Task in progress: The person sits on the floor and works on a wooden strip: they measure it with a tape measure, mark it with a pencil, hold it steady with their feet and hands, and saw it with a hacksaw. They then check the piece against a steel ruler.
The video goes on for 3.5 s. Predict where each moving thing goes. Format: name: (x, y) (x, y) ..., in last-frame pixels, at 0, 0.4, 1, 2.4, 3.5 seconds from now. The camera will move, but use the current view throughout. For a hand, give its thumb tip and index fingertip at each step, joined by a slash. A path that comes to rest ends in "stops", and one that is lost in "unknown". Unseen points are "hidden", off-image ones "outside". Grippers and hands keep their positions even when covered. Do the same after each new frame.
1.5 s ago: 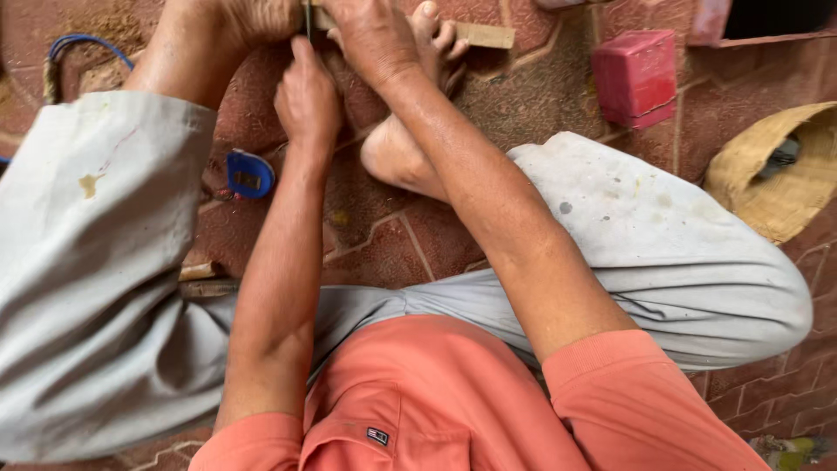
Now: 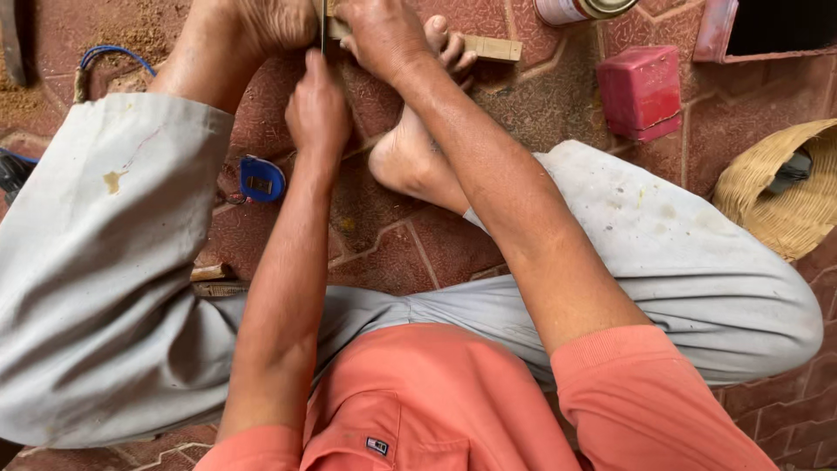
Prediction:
blue hacksaw blade: (323, 21) (324, 4) (328, 93) (267, 113) (308, 115)
wooden strip: (464, 44) (468, 47) (466, 46) outside (422, 18)
left hand: (325, 90)/(320, 76) (324, 77)/(319, 69) (326, 181)/(318, 163) (317, 206)/(320, 196) (346, 206)/(342, 191)
right hand: (339, 37)/(337, 11) (336, 34)/(335, 14) (340, 29)/(343, 18) outside outside/(482, 30)

